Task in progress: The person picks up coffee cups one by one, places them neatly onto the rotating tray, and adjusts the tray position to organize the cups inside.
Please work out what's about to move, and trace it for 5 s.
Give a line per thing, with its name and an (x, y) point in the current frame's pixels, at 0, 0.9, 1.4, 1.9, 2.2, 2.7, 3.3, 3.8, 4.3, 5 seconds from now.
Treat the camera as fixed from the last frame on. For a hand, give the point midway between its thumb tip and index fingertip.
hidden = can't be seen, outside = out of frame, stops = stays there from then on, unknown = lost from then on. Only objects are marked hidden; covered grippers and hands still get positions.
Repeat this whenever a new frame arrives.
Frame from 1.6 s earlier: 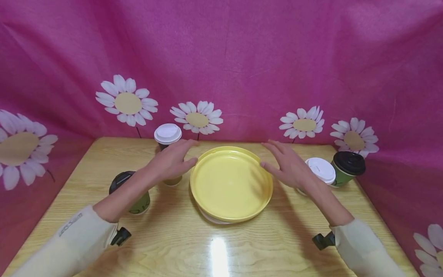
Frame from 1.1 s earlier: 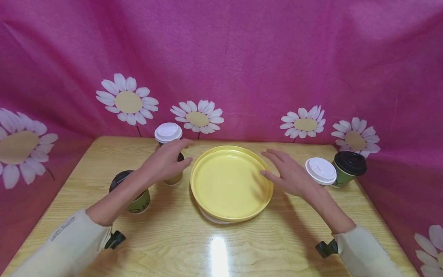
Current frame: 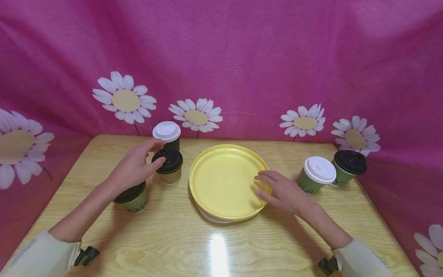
green coffee cup with black lid: (129, 192) (129, 192) (129, 192) (129, 192) (129, 192) (129, 192) (129, 191) (129, 191) (130, 191) (147, 186)
left hand: (169, 151) (139, 156) (121, 160) (110, 171) (111, 181) (117, 191) (131, 191) (135, 190) (136, 190) (153, 185)
right hand: (258, 183) (254, 198) (255, 201) stops

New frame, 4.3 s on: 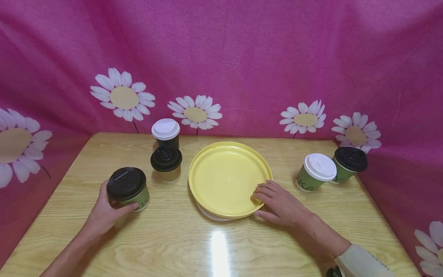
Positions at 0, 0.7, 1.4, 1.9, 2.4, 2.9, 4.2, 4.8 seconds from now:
green coffee cup with black lid: (129, 189) (146, 184) (185, 177) (207, 176) (211, 179) stops
left hand: (135, 188) (152, 183) (188, 176) (208, 176) (213, 179) (215, 181) (213, 178) (222, 182)

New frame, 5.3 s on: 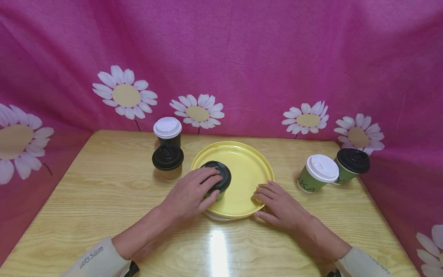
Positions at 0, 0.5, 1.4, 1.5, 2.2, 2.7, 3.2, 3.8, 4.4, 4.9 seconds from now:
green coffee cup with black lid: (215, 181) (213, 179) (211, 177) (211, 176) (209, 174) (208, 171) (208, 170) stops
left hand: (223, 183) (221, 181) (218, 177) (218, 177) (214, 174) (212, 172) (211, 171) stops
right hand: (255, 203) (253, 204) (249, 206) (248, 206) (244, 210) (241, 211) (239, 213) (237, 213) (247, 206) (258, 202)

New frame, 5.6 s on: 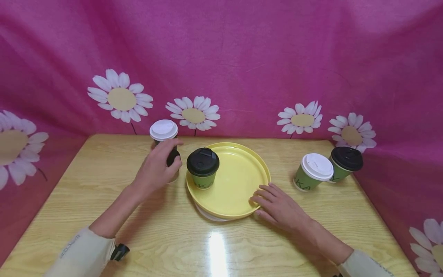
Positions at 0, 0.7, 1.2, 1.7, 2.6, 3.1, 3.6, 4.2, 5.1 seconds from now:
brown coffee cup with black lid: (167, 165) (167, 165) (167, 165) (166, 165) (166, 165) (166, 165) (165, 166) (167, 172) (188, 178)
left hand: (186, 150) (147, 155) (158, 165) (166, 167) (170, 164) (170, 162) (169, 164) (172, 170) (192, 177)

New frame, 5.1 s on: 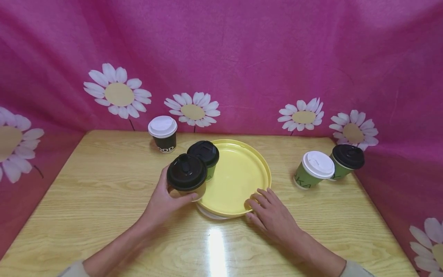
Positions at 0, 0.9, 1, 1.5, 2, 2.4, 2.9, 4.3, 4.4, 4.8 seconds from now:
brown coffee cup with black lid: (188, 177) (209, 183) (210, 183) (215, 185) stops
left hand: (192, 175) (212, 182) (214, 182) (217, 184) stops

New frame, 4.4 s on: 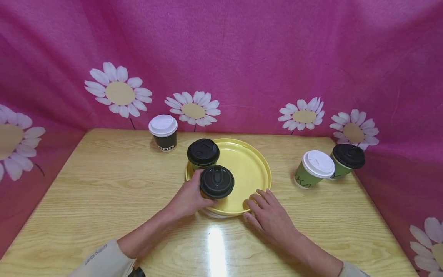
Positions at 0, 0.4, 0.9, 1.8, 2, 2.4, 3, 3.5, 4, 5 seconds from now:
brown coffee cup with black lid: (217, 184) (217, 184) (217, 184) (217, 184) (216, 184) (215, 183) (213, 181) (211, 179) (208, 177) (207, 176)
left hand: (216, 185) (214, 185) (200, 178) (226, 180) (228, 182) (226, 183) (222, 182) (219, 180) (215, 177) (213, 176)

